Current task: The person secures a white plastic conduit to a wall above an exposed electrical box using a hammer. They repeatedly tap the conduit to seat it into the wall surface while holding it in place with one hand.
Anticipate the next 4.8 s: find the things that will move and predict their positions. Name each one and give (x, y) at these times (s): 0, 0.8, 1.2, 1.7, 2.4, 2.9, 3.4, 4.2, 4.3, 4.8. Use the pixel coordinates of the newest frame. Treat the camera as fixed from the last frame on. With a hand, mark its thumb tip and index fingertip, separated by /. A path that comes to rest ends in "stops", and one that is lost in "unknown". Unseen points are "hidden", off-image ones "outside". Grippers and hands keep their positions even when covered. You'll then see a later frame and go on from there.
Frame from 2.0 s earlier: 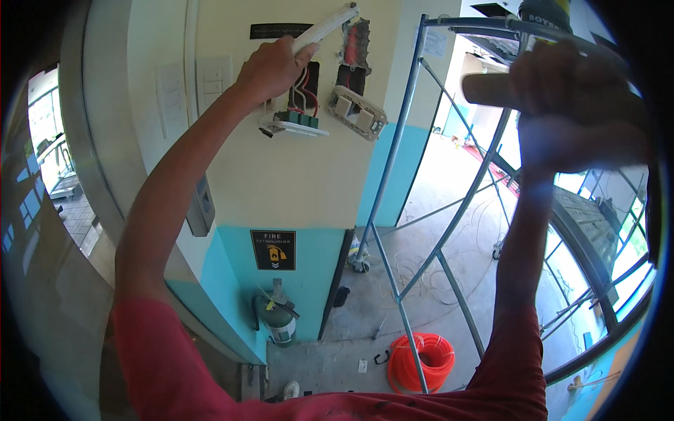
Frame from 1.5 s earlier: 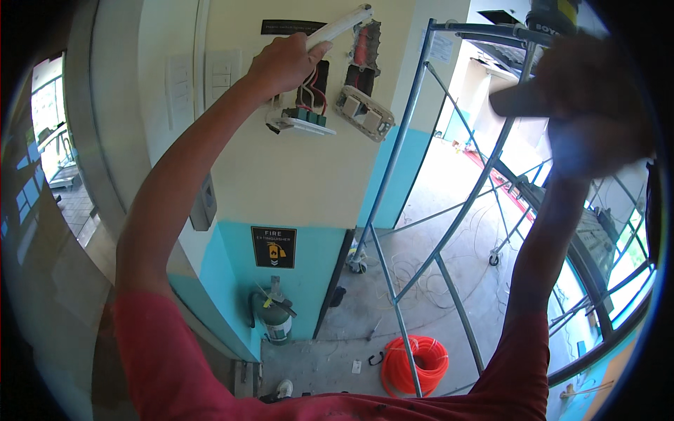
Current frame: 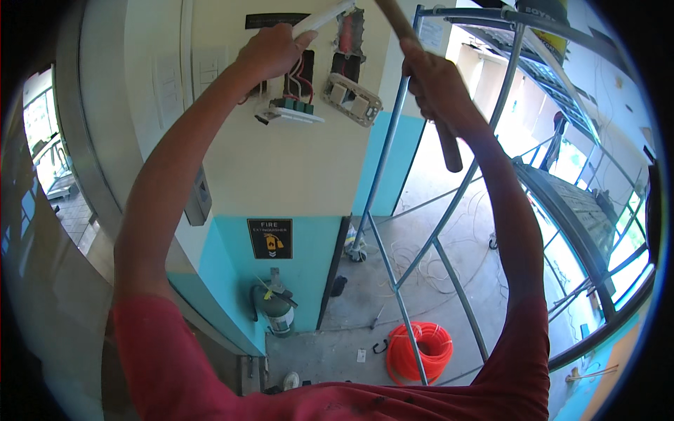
white plastic conduit piece: (310, 24) (319, 50) (295, 15) (311, 14) (322, 12) (322, 13) (322, 11) (310, 19) stops
wooden-handled claw hammer: (406, 37) (451, 68) (476, 117) (482, 82) (483, 80) (482, 79) (522, 96) (456, 79) (515, 121) (506, 131)
left hand: (317, 33)/(286, 41) (325, 56)/(296, 60) (296, 24)/(269, 31) (304, 25)/(278, 16) (317, 20)/(294, 4) (318, 22)/(295, 6) (317, 20)/(295, 7) (307, 29)/(281, 20) (312, 27)/(286, 18) (309, 28)/(281, 20)
right hand: (410, 43)/(412, 77) (457, 80)/(442, 103) (492, 135)/(452, 147) (478, 93)/(447, 104) (462, 75)/(440, 81) (467, 66)/(437, 85) (484, 64)/(460, 69) (450, 61)/(431, 92) (524, 73)/(492, 85) (540, 69)/(512, 85)

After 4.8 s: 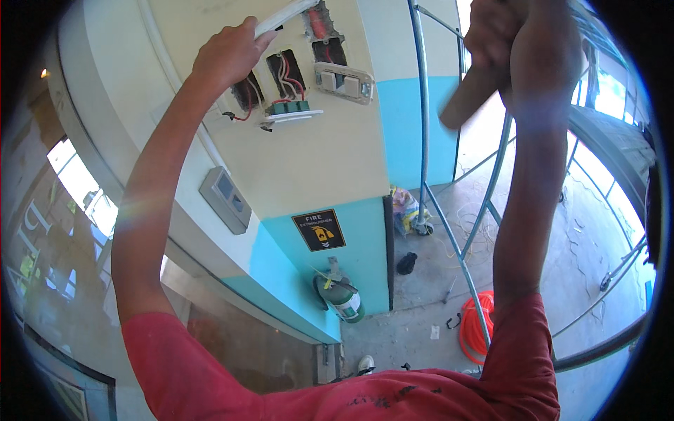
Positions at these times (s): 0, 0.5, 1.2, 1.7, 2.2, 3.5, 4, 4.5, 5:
white plastic conduit piece: (273, 21) (275, 23) (269, 21) (279, 19) (284, 17) (268, 37) (274, 24) stops
wooden-handled claw hammer: (490, 65) (448, 70) (474, 105) (428, 20) (447, 11) (497, 29) (455, 37) (439, 35) (427, 37)
left hand: (274, 33)/(248, 37) (271, 37)/(248, 39) (272, 32)/(250, 46) (282, 32)/(257, 44) (287, 27)/(260, 38) (274, 51)/(251, 59) (273, 35)/(248, 41) (275, 38)/(253, 42) (280, 36)/(254, 34)
right hand: outside/(473, 7) (433, 80)/(436, 117) (467, 116)/(459, 136) outside unknown

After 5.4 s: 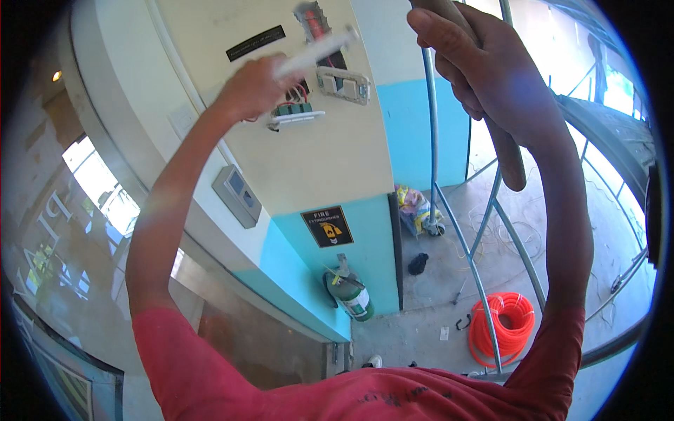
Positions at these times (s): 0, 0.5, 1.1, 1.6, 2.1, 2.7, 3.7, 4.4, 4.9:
white plastic conduit piece: (302, 60) (266, 27) (265, 30) (265, 29) (267, 28) (257, 27) (278, 34) (275, 35) (271, 40)
wooden-handled claw hammer: (455, 26) (415, 31) (365, 30) (348, 29) (354, 25) (431, 23) (369, 18) (384, 29) (374, 41)
left hand: (300, 74)/(279, 77) (269, 39)/(248, 47) (269, 40)/(249, 44) (268, 35)/(246, 42) (271, 40)/(250, 43) (261, 32)/(243, 44) (280, 43)/(260, 50) (281, 45)/(262, 54) (280, 38)/(262, 60)
right hand: outside/(441, 46) (375, 11)/(397, 45) (327, 9)/(349, 35) (319, 21)/(342, 47) (326, 9)/(351, 30) outside/(408, 43) outside/(340, 8) outside/(350, 22) (351, 52)/(378, 73)

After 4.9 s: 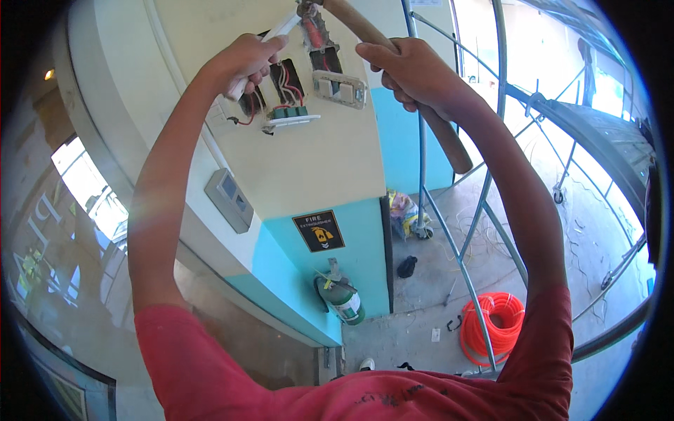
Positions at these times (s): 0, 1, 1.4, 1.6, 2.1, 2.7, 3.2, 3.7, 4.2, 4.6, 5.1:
white plastic conduit piece: (274, 38) (279, 33) (278, 34) (276, 37) (272, 35) (272, 38) (273, 37) (261, 36) outside (275, 37) (276, 30)
wooden-handled claw hammer: (380, 43) (381, 29) (367, 33) (414, 82) (449, 114) (386, 28) (393, 33) (485, 197) (481, 285) (481, 330) (476, 301)
left hand: (283, 37)/(263, 58) (283, 43)/(262, 56) (286, 45)/(266, 59) (282, 35)/(260, 58) (279, 46)/(256, 54) (277, 52)/(256, 60) (279, 49)/(258, 57) (263, 50)/(240, 47) outside (277, 39)/(253, 33) (278, 38)/(262, 33)
right hand: (358, 53)/(382, 74) (331, 6)/(355, 34) (351, 31)/(366, 48) (404, 97)/(421, 117) (443, 127)/(441, 152) (352, 10)/(367, 27) (368, 41)/(393, 58) (475, 203)/(474, 217) (474, 286)/(473, 296) (476, 328)/(476, 333) (471, 305)/(470, 306)

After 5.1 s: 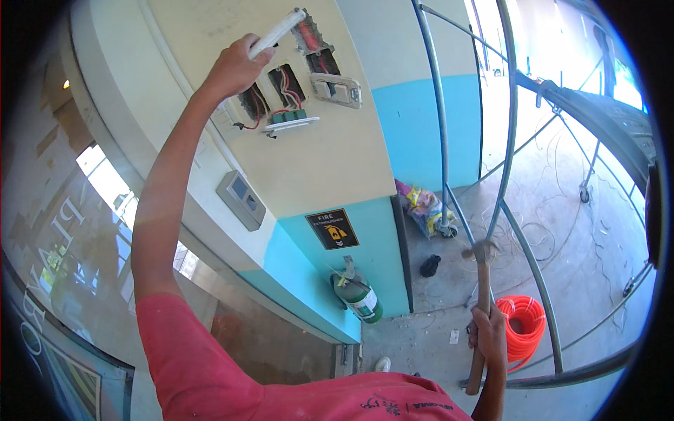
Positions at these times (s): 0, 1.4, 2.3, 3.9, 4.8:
white plastic conduit piece: (269, 39) (279, 35) (290, 34) (270, 49) (260, 48)
wooden-handled claw hammer: (483, 307) (384, 58) (360, 83) (371, 81) (476, 156)
left hand: (270, 47)/(256, 43) (276, 43)/(266, 40) (285, 42)/(277, 32) (268, 58)/(262, 45) (264, 58)/(259, 60)
right hand: (478, 311)/(477, 313) (361, 38)/(369, 65) (345, 81)/(345, 101) (347, 84)/(359, 100) (448, 166)/(451, 175)

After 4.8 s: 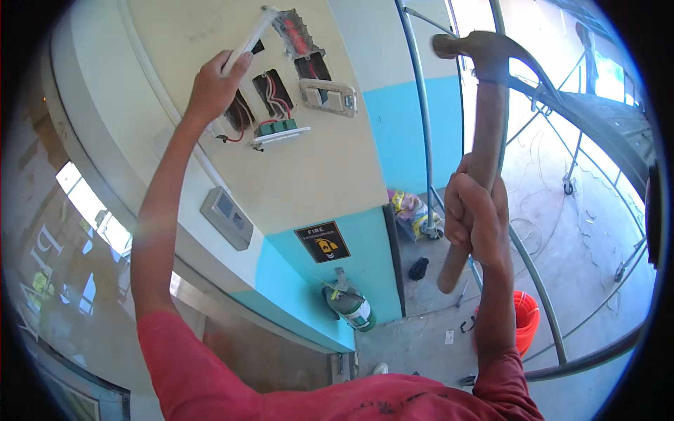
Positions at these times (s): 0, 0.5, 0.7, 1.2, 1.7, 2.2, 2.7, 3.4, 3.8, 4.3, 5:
white plastic conduit piece: (243, 47) (249, 54) (254, 53) (257, 52) (261, 50) (258, 53) (263, 57) (259, 51) (264, 31) stops
wooden-handled claw hammer: (483, 160) (410, 101) (337, 90) (343, 85) (338, 85) (344, 80) (354, 80) (423, 73) (525, 188) (533, 233) (436, 73)
left hand: (248, 57)/(242, 61) (251, 65)/(236, 56) (255, 64)/(240, 52) (258, 62)/(247, 51) (256, 63)/(242, 57) (253, 65)/(238, 57) (263, 69)/(247, 61) (259, 64)/(241, 60) (274, 26)/(254, 33) (265, 26)/(248, 31) (266, 38)/(247, 41)
right hand: (457, 171)/(458, 180) (378, 119)/(388, 94) (331, 97)/(347, 91) (343, 84)/(352, 91) (328, 72)/(340, 86) (320, 84)/(337, 106) (330, 84)/(348, 100) (387, 82)/(414, 115) (488, 203)/(485, 220) (525, 258)/(513, 233) (423, 90)/(415, 81)

